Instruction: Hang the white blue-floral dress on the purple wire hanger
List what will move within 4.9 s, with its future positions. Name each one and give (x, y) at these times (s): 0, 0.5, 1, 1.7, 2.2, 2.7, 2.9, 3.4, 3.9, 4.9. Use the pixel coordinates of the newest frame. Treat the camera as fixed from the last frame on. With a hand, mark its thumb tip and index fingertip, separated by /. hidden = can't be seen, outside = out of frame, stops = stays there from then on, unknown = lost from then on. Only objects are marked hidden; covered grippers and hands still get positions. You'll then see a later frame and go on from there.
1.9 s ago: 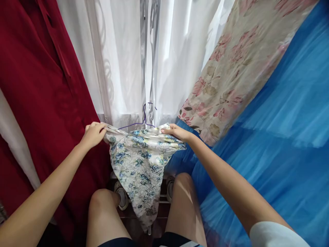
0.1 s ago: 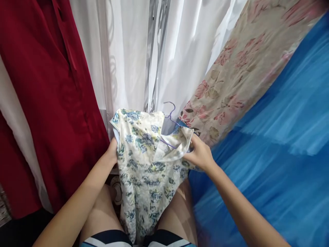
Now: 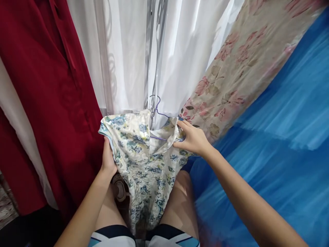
white blue-floral dress: (146, 165) (146, 168) (140, 166) (151, 167) (147, 162) (149, 160) (151, 158) (162, 164) (151, 198) (136, 169)
purple wire hanger: (157, 126) (156, 134) (157, 133) (158, 129) stops
left hand: (111, 134)/(124, 133) (124, 160)/(121, 154) unknown
right hand: (176, 143)/(176, 123) (166, 167)/(165, 161) (147, 172)/(149, 180) (158, 169)/(158, 175) (157, 134)/(158, 137) (158, 144)/(162, 150) (161, 155)/(164, 160) (179, 172)/(182, 177) (158, 192)/(154, 186) (161, 144)/(162, 149)

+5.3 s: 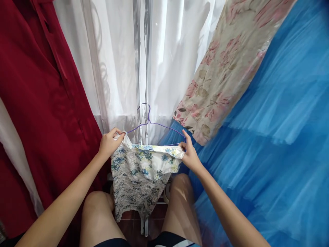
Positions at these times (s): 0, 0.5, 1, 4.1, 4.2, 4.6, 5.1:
white blue-floral dress: (141, 173) (153, 171) (149, 174) (134, 182) (133, 180) (134, 180) (137, 176)
purple wire hanger: (150, 135) (150, 135) (150, 135) hidden (143, 138) stops
left hand: (124, 135)/(121, 136) (126, 134)/(129, 131) (112, 137)/(110, 143) unknown
right hand: (175, 152)/(180, 133) (185, 138)/(181, 145) (182, 137)/(174, 140) (149, 192)/(149, 193) (145, 188)/(146, 193) (144, 186)/(147, 193) (140, 198)/(144, 207)

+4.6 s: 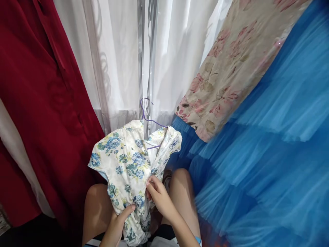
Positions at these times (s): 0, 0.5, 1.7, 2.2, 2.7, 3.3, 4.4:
white blue-floral dress: (136, 175) (139, 171) (139, 165) (149, 170) (149, 198) (157, 163) (139, 163)
left hand: (131, 203)/(126, 191) (144, 196)/(144, 193) (134, 126)/(136, 130) (114, 150)/(115, 153) (157, 166)/(159, 167) (142, 159)/(145, 158) (107, 121)/(111, 120)
right hand: (147, 182)/(149, 188) (143, 193)/(146, 202) (140, 137)/(143, 142) (153, 167)/(157, 172) (151, 183)/(147, 181) (169, 124)/(174, 127) (155, 134)/(152, 134)

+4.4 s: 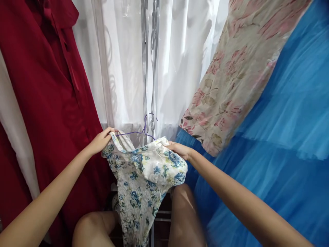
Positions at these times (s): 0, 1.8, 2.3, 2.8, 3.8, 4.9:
white blue-floral dress: (144, 180) (133, 195) (150, 193) (149, 193) (146, 192) (151, 182)
purple wire hanger: (142, 139) (155, 162) (156, 142) (157, 144) (154, 143) (154, 143)
left hand: (113, 135)/(117, 134) (161, 161)/(161, 148) (133, 201)/(123, 188) unknown
right hand: (160, 149)/(157, 149) (178, 180)/(179, 153) (182, 158)/(177, 135) (186, 158)/(177, 133) (163, 211)/(165, 223) (157, 147)/(158, 153)

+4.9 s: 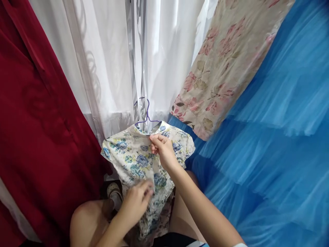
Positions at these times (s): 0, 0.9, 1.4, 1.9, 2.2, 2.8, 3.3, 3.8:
white blue-floral dress: (145, 172) (153, 166) (160, 166) (168, 171) (162, 173) (160, 199) (167, 222) (164, 213)
left hand: (152, 188)/(153, 182) (115, 153)/(114, 157) (143, 157)/(146, 158) (159, 180)/(163, 184) (138, 175)/(140, 174) (146, 180)/(150, 186) (158, 226)/(155, 198) (120, 236)/(122, 229)
right hand: (151, 135)/(151, 141) (170, 163)/(172, 169) (163, 180)/(167, 183) (165, 187)/(168, 192) (161, 190)/(165, 196) (176, 205)/(177, 197) (167, 217)/(165, 215) (180, 174)/(186, 179)

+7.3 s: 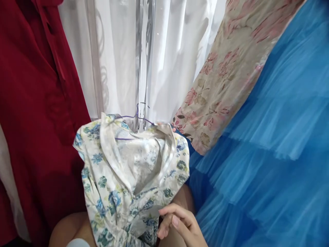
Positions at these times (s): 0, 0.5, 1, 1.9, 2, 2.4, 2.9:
white blue-floral dress: hidden (130, 191) (127, 188) (132, 180) (131, 180) (129, 185) (129, 170)
right hand: (172, 215)/(159, 214) (146, 211)/(145, 205) (134, 199)/(135, 206) (139, 150)/(137, 155) (138, 140)/(137, 145) (139, 145)/(140, 150) (139, 165)/(142, 170)

